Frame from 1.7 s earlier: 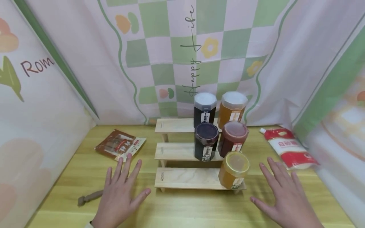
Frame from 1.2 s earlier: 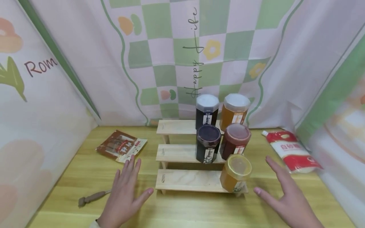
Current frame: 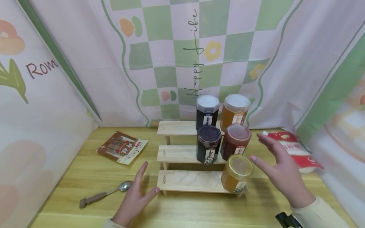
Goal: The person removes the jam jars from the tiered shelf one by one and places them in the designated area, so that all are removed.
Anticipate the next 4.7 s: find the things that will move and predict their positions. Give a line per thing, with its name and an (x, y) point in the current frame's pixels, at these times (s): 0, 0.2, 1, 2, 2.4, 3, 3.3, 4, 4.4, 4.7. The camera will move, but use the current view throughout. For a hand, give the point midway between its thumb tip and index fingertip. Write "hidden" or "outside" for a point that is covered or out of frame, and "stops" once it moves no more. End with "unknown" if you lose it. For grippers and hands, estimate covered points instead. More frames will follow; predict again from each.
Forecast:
orange jam jar with white lid: (235, 111) (235, 111) (235, 111) (235, 111) (236, 111) (243, 111) (250, 112) (263, 117) (265, 122) (266, 124)
left hand: (160, 174) (163, 174) (171, 175) (175, 177) stops
right hand: (262, 144) (260, 141) (255, 122) (240, 113) (240, 112) (248, 112) (256, 113) (269, 116) (272, 120) (272, 123)

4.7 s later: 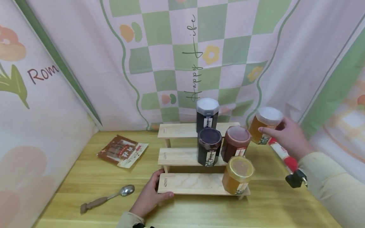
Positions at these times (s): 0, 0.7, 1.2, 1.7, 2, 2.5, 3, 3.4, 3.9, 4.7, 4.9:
orange jam jar with white lid: (265, 125) (266, 132) (267, 135) (268, 138) (268, 142) stops
right hand: (271, 124) (272, 132) (273, 134) (275, 136) (276, 138) (278, 141) (277, 143) (277, 142) (276, 140) (282, 137) (286, 138)

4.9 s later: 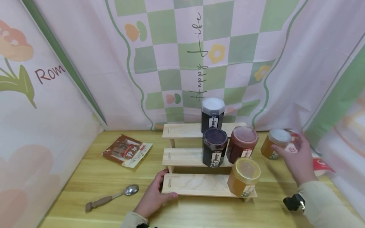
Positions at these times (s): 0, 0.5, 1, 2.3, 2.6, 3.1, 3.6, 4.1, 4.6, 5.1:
yellow jam jar with yellow lid: (244, 177) (244, 177) (244, 177) (244, 177) (244, 177) (244, 177) (244, 176) (244, 176) (248, 178) (255, 179)
right hand: (294, 139) (293, 142) (287, 150) (266, 172) (259, 174) (255, 177) (249, 178) (247, 176) (250, 178) (257, 179)

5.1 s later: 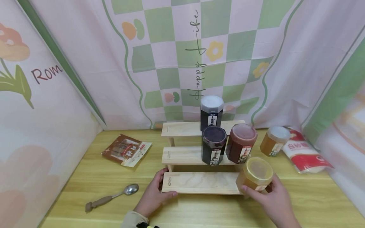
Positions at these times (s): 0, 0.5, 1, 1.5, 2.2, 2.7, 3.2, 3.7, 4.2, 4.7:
yellow jam jar with yellow lid: (255, 177) (264, 175) (272, 175) (275, 175) (278, 174) (280, 172) (282, 170) (283, 167) (285, 164) (287, 161)
right hand: (257, 176) (266, 175) (273, 176) (276, 173) (280, 172) (284, 169) (286, 166) (286, 164) (287, 160) (289, 159)

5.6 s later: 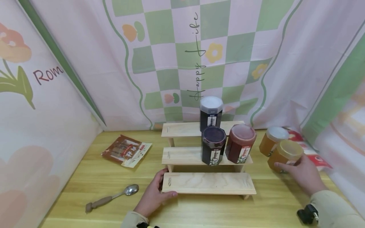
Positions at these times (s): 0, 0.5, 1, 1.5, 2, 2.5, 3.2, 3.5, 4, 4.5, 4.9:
yellow jam jar with yellow lid: (285, 156) (282, 164) stops

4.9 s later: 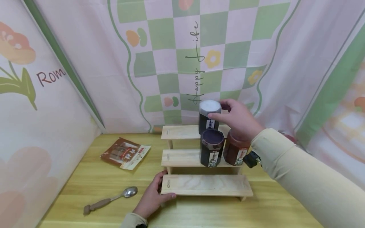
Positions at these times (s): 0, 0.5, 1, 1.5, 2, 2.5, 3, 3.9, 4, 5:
dark jam jar with white lid: (210, 117) (210, 117) (213, 114) (224, 109) (234, 107) (242, 107) (249, 110) (262, 121) (263, 121) (272, 138)
right hand: (220, 108) (215, 107) (218, 104) (230, 97) (240, 95) (248, 94) (256, 100) (268, 109) (269, 110) (281, 128)

